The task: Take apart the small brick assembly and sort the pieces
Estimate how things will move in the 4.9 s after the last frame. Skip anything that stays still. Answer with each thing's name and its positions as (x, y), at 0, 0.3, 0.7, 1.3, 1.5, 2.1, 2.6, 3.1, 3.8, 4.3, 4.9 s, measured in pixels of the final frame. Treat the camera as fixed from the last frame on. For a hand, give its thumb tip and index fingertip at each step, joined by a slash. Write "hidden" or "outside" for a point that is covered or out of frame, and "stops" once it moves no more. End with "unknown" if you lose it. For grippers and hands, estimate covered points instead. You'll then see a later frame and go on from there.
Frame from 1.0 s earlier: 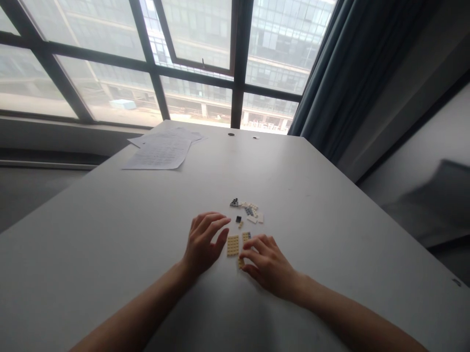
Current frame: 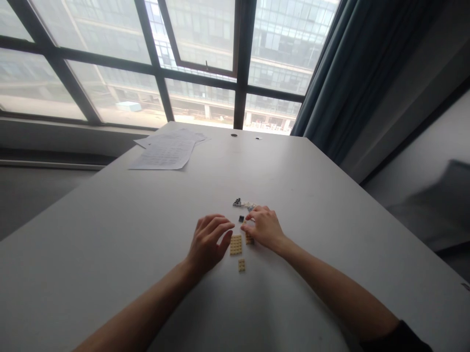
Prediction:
narrow tan plate: (243, 225) (243, 225) (246, 221) (255, 236) (248, 265) stops
gray wedge plate: (253, 212) (253, 212) (253, 212) (253, 212) (253, 212) (253, 212) (253, 212) (252, 211) (252, 211) (251, 210) (235, 237)
left hand: (229, 232)/(234, 229) (230, 232)/(235, 230) (231, 232)/(235, 230) (236, 246)/(240, 243) (243, 278)/(240, 270) (242, 280)/(243, 273) (229, 240)/(231, 233) (229, 239)/(231, 235) (229, 240)/(232, 236) (230, 239)/(233, 235) (236, 243)/(236, 235)
right hand: (243, 226)/(245, 221) (242, 223)/(245, 222) (247, 224)/(245, 220) (258, 243)/(255, 237) (251, 271)/(248, 262) (247, 270)/(245, 261) (265, 225)/(261, 215) (254, 212)/(249, 207) (257, 213)/(251, 209) (253, 214)/(250, 209) (241, 230)/(235, 242)

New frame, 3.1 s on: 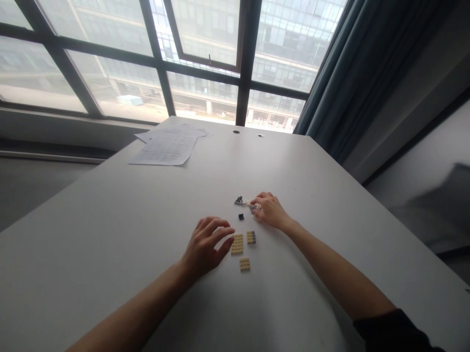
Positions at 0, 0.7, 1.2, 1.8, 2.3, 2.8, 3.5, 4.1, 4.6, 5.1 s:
gray wedge plate: (255, 210) (254, 210) (254, 208) (237, 236) (245, 249) (264, 239) stops
narrow white plate: hidden hidden hidden (261, 212) (261, 212) (261, 212) (261, 212) (261, 211) (261, 210) (268, 238)
left hand: (231, 238)/(233, 234) (231, 238)/(234, 235) (232, 237)/(235, 234) (238, 243)/(238, 234) (241, 251)/(249, 248) (239, 246)/(243, 243) stops
right hand: (256, 210)/(251, 205) (259, 212)/(253, 207) (255, 213)/(252, 207) (243, 229)/(238, 242) (246, 263)/(243, 250) (267, 243)/(264, 236) (268, 230)/(263, 221) (260, 215)/(257, 209) (261, 214)/(260, 208) (269, 243)/(268, 235)

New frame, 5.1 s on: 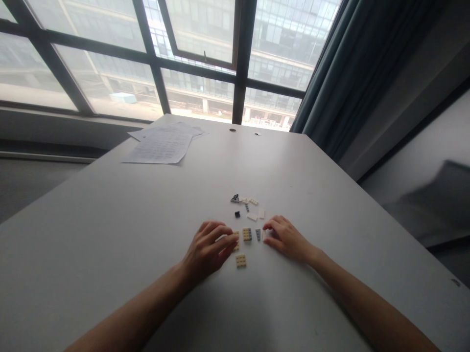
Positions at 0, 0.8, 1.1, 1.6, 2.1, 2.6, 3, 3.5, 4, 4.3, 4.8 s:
gray wedge plate: (247, 207) (247, 207) (247, 207) (247, 207) (249, 204) (252, 203) (257, 232) stops
left hand: (234, 243)/(237, 241) (234, 242)/(238, 241) (234, 243)/(237, 241) (233, 243)/(236, 241) (233, 242)/(237, 241) (234, 242)/(237, 241) (234, 243)/(238, 241) (234, 243)/(238, 240) (234, 243)/(238, 241) (234, 244)/(238, 241) (240, 221)/(238, 219)
right hand: (265, 239)/(264, 232) (264, 229)/(261, 217) (254, 211)/(246, 203) (248, 211)/(243, 207) (247, 210)/(244, 204) (255, 200)/(246, 202) (260, 238)/(255, 230) (258, 242)/(252, 231) (263, 230)/(260, 218) (264, 217)/(263, 207) (264, 216)/(263, 211)

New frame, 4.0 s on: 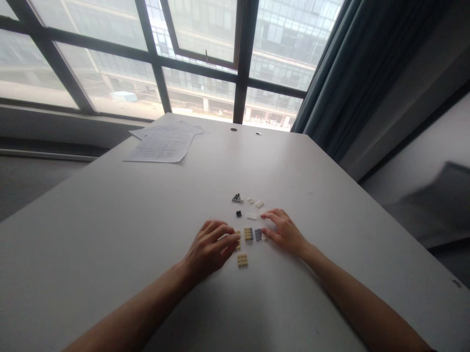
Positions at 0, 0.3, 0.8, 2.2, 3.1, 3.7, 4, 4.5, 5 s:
narrow smooth white tile: (252, 216) (252, 216) (252, 216) (250, 211) (262, 253) stops
wide smooth white tile: (262, 213) (262, 213) (264, 213) (274, 206) (267, 252) stops
white studded plate: (259, 204) (259, 204) (259, 204) (259, 204) (259, 204) (259, 204) (259, 204) (260, 202) (282, 201)
left hand: (235, 243)/(239, 240) (235, 243)/(239, 241) (241, 221)/(239, 218) (251, 216)/(251, 212) (262, 256)/(258, 256) (260, 254)/(258, 258) (258, 245)/(256, 244) (229, 216)/(229, 216) (230, 218)/(230, 218)
right hand: (264, 229)/(261, 218) (265, 217)/(264, 206) (265, 216)/(264, 210) (278, 207)/(271, 205) (271, 258)/(268, 249) (270, 257)/(266, 251) (273, 244)/(270, 237) (259, 205)/(261, 197) (285, 200)/(280, 198)

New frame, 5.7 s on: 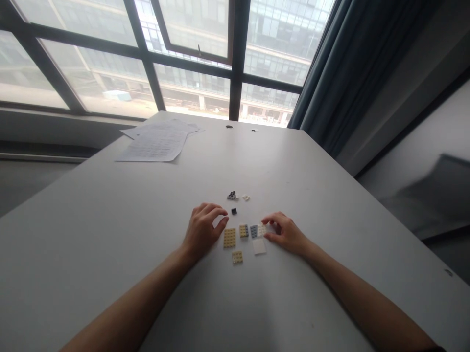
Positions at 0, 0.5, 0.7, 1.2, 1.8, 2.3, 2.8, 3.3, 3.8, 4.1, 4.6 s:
small white pieces: (246, 198) (246, 198) (246, 198) (245, 199) (262, 217) (262, 218) (262, 218) (262, 218) hidden hidden hidden
small gray plate: hidden hidden hidden hidden hidden (230, 198) (231, 198) (220, 210) (206, 219) stops
left hand: (226, 217)/(226, 217) (227, 217)/(227, 218) (226, 218)/(227, 218) (228, 219)/(228, 218) (228, 219)/(228, 219) (228, 219)/(228, 218) (227, 201)/(231, 197) (218, 211)/(219, 212) (210, 217)/(205, 220) (202, 223)/(211, 214) (204, 221)/(209, 219)
right hand: (267, 235)/(263, 225) (268, 228)/(265, 218) (262, 214)/(258, 204) (248, 200)/(243, 199) (269, 218)/(261, 214) (271, 213)/(265, 209) (270, 212)/(265, 208) (266, 210)/(262, 206) (236, 198)/(233, 196) (236, 201)/(232, 198) (236, 201)/(232, 202)

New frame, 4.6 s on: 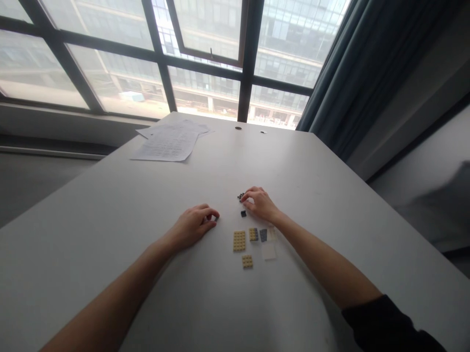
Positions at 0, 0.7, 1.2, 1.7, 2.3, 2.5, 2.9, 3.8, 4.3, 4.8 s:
small gray plate: (217, 218) (217, 218) (217, 219) (217, 218) (217, 219) (217, 219) (247, 212) (259, 219) (260, 222) (261, 224)
small gray plate: (242, 200) (243, 198) (239, 203) (226, 185) (222, 188) (233, 188) (261, 212) (263, 218) (263, 222) (264, 223)
left hand: (214, 221)/(219, 219) (217, 222)/(219, 217) (217, 222)/(218, 217) (217, 222)/(218, 217) (217, 223)/(219, 218) (217, 223)/(218, 218) (247, 217)/(248, 211) (258, 217)/(260, 216) (260, 219)/(262, 221) (260, 218)/(261, 221)
right hand: (245, 202)/(241, 203) (245, 200)/(242, 198) (241, 203)/(238, 203) (238, 198)/(234, 188) (226, 188)/(221, 189) (239, 191)/(233, 190) (266, 214)/(261, 212) (265, 216)/(261, 216) (265, 220)/(262, 220) (265, 220)/(262, 220)

